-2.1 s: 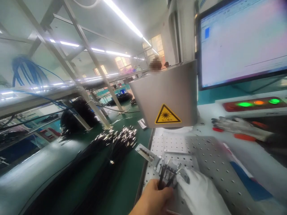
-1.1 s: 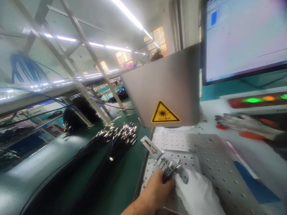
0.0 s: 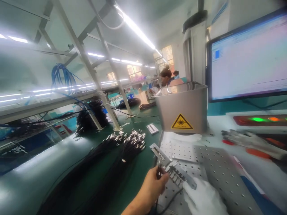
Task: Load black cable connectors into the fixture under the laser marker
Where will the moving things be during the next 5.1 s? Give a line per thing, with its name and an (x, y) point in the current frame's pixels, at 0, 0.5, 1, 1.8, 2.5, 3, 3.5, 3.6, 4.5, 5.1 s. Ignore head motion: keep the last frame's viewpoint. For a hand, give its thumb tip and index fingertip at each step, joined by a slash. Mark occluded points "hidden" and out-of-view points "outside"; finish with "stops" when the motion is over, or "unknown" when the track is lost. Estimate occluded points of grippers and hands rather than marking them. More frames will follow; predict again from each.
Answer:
bunch of black cables with metal connectors: (161, 171) (169, 179) (170, 180) (163, 175) (171, 178) (171, 179) (163, 182) (163, 182) (167, 177) (170, 175)
left hand: (167, 176)/(166, 177) (170, 185)/(166, 190) (172, 188)/(168, 191) (167, 178)/(167, 183) (170, 183)/(168, 187) (170, 183)/(170, 187) (162, 179)/(161, 179) (160, 178)/(159, 177) (168, 172)/(164, 175) (168, 176)/(166, 178)
right hand: (188, 191)/(184, 185) (189, 192)/(184, 184) (191, 195)/(181, 181) (190, 193)/(180, 180) (189, 194)/(177, 176) stops

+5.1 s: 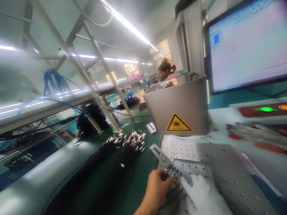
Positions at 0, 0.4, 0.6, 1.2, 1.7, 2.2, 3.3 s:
left hand: (171, 180)/(169, 183) (170, 182)/(169, 184) (171, 182)/(170, 184) (171, 182)/(168, 187) (165, 178)/(165, 179) (167, 178)/(165, 182) (169, 181)/(166, 183)
right hand: (194, 197)/(182, 178) (194, 199)/(179, 176) (191, 199)/(178, 176) (187, 188)/(182, 176) (191, 195)/(179, 175) (191, 195)/(179, 176) (190, 196)/(174, 174)

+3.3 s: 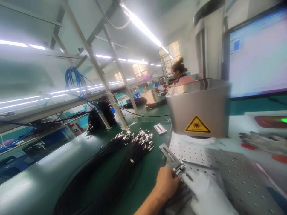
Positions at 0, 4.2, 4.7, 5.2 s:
bunch of black cables with metal connectors: (179, 176) (187, 183) (188, 183) (190, 184)
left hand: (176, 179)/(175, 181) (179, 184)/(182, 183) unknown
right hand: (198, 197)/(181, 174) (185, 160)/(188, 169) (187, 162)/(188, 169) unknown

